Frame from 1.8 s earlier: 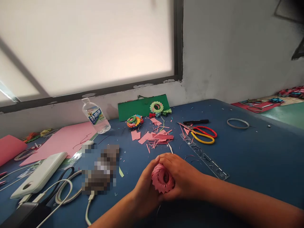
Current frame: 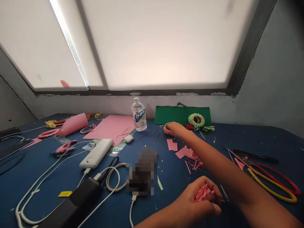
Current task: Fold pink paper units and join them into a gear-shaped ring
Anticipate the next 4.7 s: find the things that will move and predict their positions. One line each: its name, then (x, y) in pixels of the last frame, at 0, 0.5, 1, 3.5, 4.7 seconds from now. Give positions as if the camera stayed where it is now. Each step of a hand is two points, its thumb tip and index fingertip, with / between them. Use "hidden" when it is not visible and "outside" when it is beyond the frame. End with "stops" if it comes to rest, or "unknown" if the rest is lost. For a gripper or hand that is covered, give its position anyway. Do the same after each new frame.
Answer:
pink gear-shaped paper ring: (204, 194) (175, 166) hidden hidden hidden
dark green paper ring: (167, 127) (168, 126) (205, 198) hidden outside
left hand: (222, 217)/(219, 197) (170, 149)/(176, 154) (193, 165)/(200, 172) (226, 219)/(230, 207) (199, 184)/(203, 178)
right hand: (166, 131)/(166, 128) (167, 133)/(165, 126) (196, 204)/(188, 183) (213, 184)/(205, 177) (217, 192)/(199, 171)

